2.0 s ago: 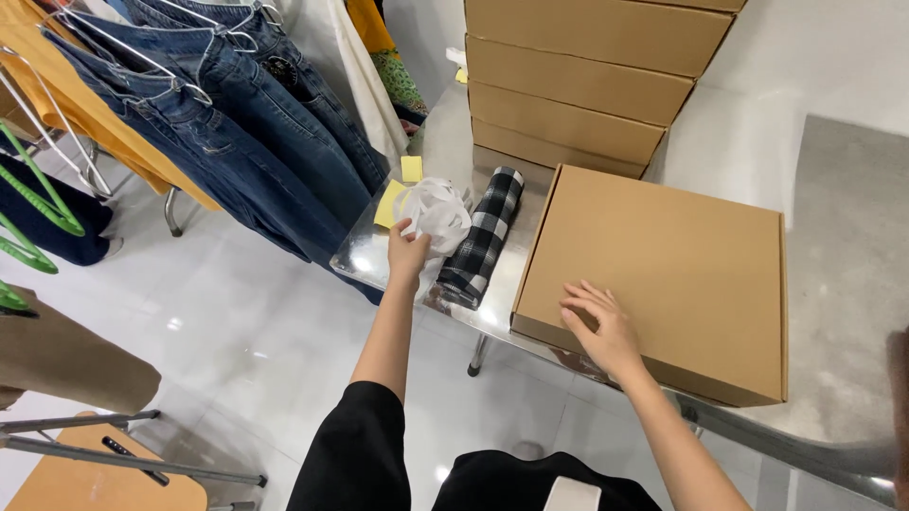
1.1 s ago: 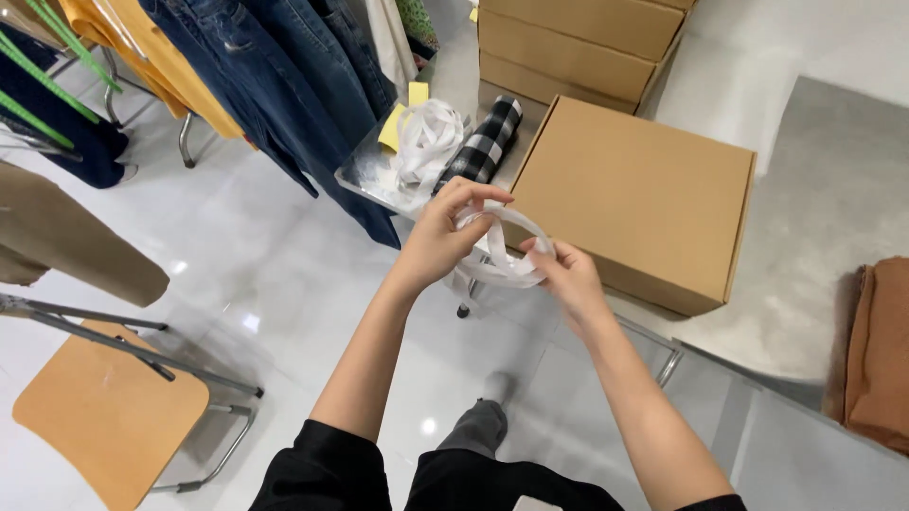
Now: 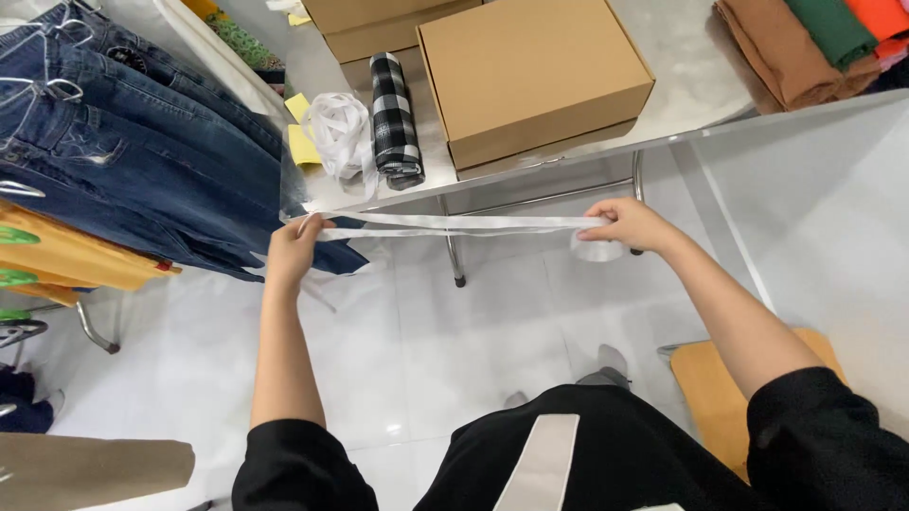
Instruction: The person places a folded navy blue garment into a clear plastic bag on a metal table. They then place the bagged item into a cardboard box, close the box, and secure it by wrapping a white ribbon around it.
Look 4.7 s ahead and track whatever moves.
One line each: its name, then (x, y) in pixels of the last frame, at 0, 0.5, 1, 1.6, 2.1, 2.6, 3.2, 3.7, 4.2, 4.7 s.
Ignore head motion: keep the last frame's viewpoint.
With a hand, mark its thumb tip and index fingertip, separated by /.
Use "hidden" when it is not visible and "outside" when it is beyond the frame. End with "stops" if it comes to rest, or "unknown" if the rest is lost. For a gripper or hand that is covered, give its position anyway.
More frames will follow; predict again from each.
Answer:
white ribbon: (454, 223) (507, 275) (527, 207) (508, 200) (501, 166) (531, 189) (538, 200) (561, 177) (551, 91) (522, 70)
left hand: (320, 216)/(333, 221) (375, 294)/(349, 270) (486, 218)/(494, 232) (446, 254)/(432, 238) (495, 234)/(500, 208) (532, 179)/(530, 199) (465, 212)/(464, 211) (435, 193)/(424, 209) (423, 112)/(422, 125) (410, 104)/(414, 108)
right hand: (583, 241)/(583, 225) (576, 227)/(578, 219) (570, 214)/(585, 205) (578, 140)/(576, 140) (512, 168)/(513, 167) (535, 176)/(540, 186) (617, 189)/(627, 197) (702, 153)/(703, 160) (682, 60)/(687, 65) (631, 36)/(632, 39)

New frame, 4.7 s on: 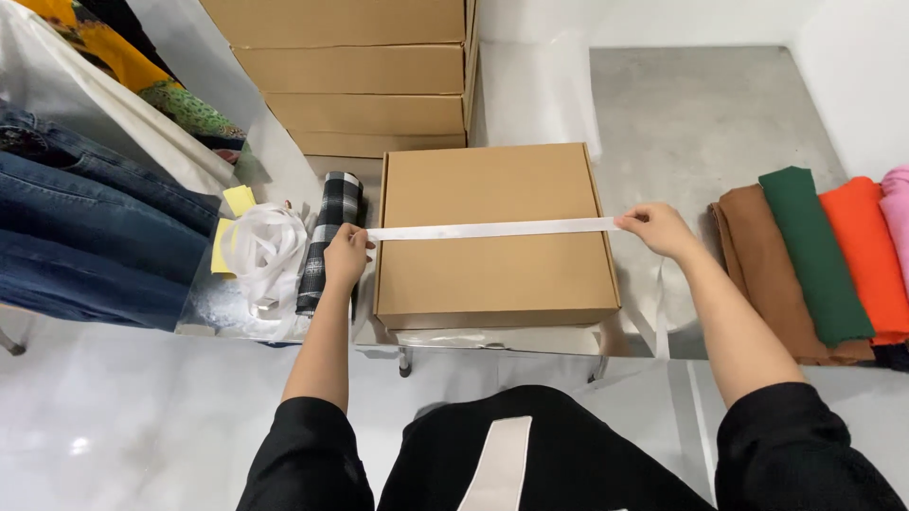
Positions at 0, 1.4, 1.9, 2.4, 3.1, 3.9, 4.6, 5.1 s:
white ribbon: (493, 229) (510, 225) (627, 232) (588, 221) (508, 235) (499, 230) (496, 241) (480, 232)
flat brown cardboard box: (493, 234) (524, 251) (509, 149) (513, 142) stops
left hand: (363, 234)/(367, 237) (375, 250)/(381, 257) (363, 182)/(366, 191) (411, 230)/(425, 233) (523, 237)/(523, 243) (516, 244)/(516, 244) (469, 245)/(462, 244) (462, 247)/(459, 253)
right hand: (616, 226)/(619, 226) (633, 240)/(626, 238) (640, 173)/(633, 185) (590, 214)/(577, 219) (512, 237)/(507, 221) (500, 231)/(497, 224) (511, 248)/(505, 252) (518, 254)/(516, 254)

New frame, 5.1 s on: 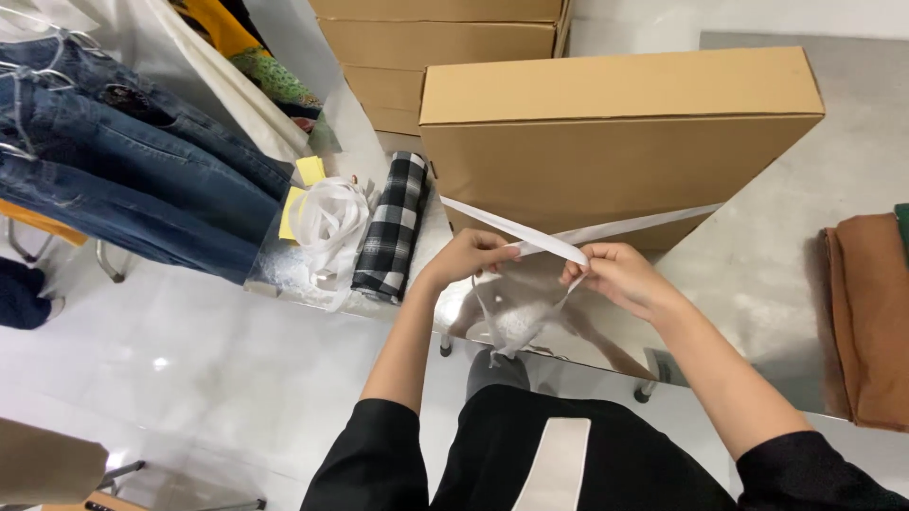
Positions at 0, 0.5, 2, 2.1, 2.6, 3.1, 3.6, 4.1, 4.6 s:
white ribbon: (540, 240) (565, 234) (575, 226) (576, 230) (573, 220) (571, 218) (581, 210) (528, 276) (597, 180)
flat brown cardboard box: (604, 149) (604, 149) (614, 145) (615, 144) (610, 140) (608, 139) (635, 120) (578, 225) (610, 235)
left hand: (519, 253)/(515, 258) (533, 238)/(530, 241) (619, 150)/(643, 66) (612, 148)/(635, 63) (625, 147)/(606, 53) (620, 145)/(607, 59) (605, 124)/(613, 24) (506, 218)/(552, 113) (558, 284)/(606, 203)
right hand: (578, 268)/(576, 268) (622, 245)/(625, 260) (583, 241)/(580, 249) (573, 252)/(566, 251) (567, 248)/(564, 245) (582, 258)/(578, 258) (586, 260)/(579, 265) (682, 145)/(659, 161) (651, 55)/(622, 81)

